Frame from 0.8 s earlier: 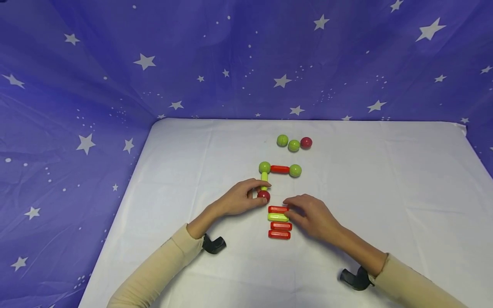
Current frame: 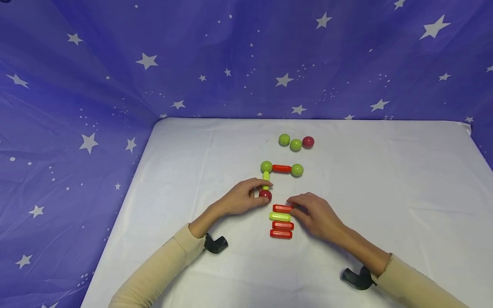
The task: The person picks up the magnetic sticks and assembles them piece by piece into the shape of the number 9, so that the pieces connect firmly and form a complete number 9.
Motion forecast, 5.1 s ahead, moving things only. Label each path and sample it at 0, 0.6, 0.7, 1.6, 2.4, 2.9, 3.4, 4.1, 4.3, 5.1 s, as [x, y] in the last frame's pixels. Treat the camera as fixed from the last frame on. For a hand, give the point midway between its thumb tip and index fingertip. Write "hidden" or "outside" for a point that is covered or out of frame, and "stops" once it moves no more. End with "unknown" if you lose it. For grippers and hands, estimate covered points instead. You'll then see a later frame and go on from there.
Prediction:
red magnetic stick: [283, 209] [286, 207] [286, 207] [283, 199] stops
right hand: [288, 209] [289, 211] [289, 211] [286, 203] [285, 201] [285, 201] [285, 201] [289, 196] [297, 184] [318, 152]

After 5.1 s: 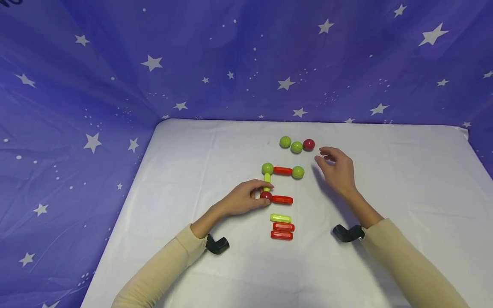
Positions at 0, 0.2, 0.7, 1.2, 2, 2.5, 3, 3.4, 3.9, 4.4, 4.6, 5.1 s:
red magnetic ball: [309, 145] [309, 145] [309, 144] [310, 144] [311, 148] [311, 152] [313, 156] [313, 162] [308, 175] [305, 190] [303, 193] [301, 200]
right hand: [319, 154] [317, 149] [310, 144] [311, 144] [311, 147] [311, 152] [313, 156] [313, 164] [307, 178] [304, 192] [302, 196] [299, 203]

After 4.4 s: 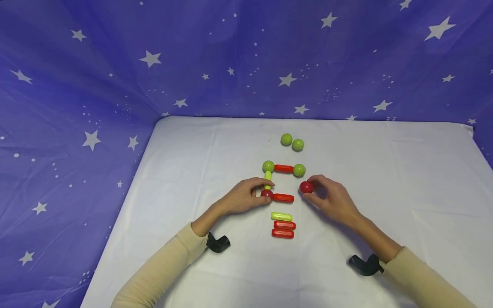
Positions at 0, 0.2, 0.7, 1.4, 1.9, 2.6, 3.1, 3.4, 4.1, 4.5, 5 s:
red magnetic ball: [307, 188] [305, 192] [302, 198] stops
yellow-green magnetic stick: [282, 216] [282, 216] [282, 216] [282, 216] [282, 216] [282, 216] [282, 216] [282, 216] [282, 216] [282, 216] [296, 219]
right hand: [305, 191] [303, 195] [300, 201] [299, 204] [298, 204] [299, 204] [299, 205] [297, 208] [284, 216] [284, 219] [298, 221]

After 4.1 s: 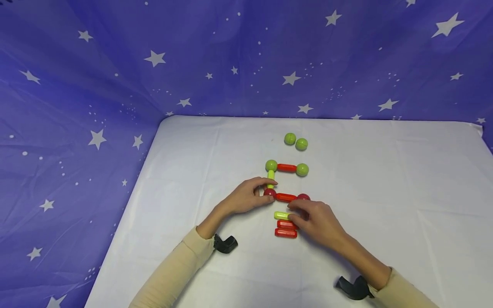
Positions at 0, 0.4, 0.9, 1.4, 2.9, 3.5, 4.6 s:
yellow-green magnetic stick: [285, 216] [285, 216] [300, 219] [306, 219] [309, 196] [308, 188] [304, 182]
right hand: [288, 215] [288, 218] [301, 220] [305, 222] [306, 197] [306, 189] [302, 181]

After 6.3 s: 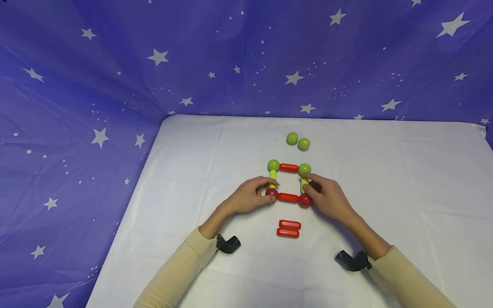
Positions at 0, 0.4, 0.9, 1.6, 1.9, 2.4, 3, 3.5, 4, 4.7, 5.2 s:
red magnetic stick: [290, 224] [290, 224] [290, 224] [290, 224] [290, 224] [290, 224] [307, 226] [309, 226] [309, 221] [306, 218] [308, 216]
right hand: [301, 183] [301, 183] [304, 188] [305, 212] [296, 221] [291, 225] [307, 228] [306, 230] [304, 223] stops

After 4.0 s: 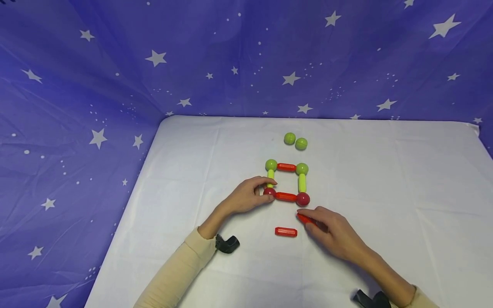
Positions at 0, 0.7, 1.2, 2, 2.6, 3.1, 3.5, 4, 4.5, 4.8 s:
red magnetic stick: [307, 220] [304, 217] [306, 215] [304, 216] [303, 216] [303, 216] [303, 216] [304, 213] [303, 209] [302, 207]

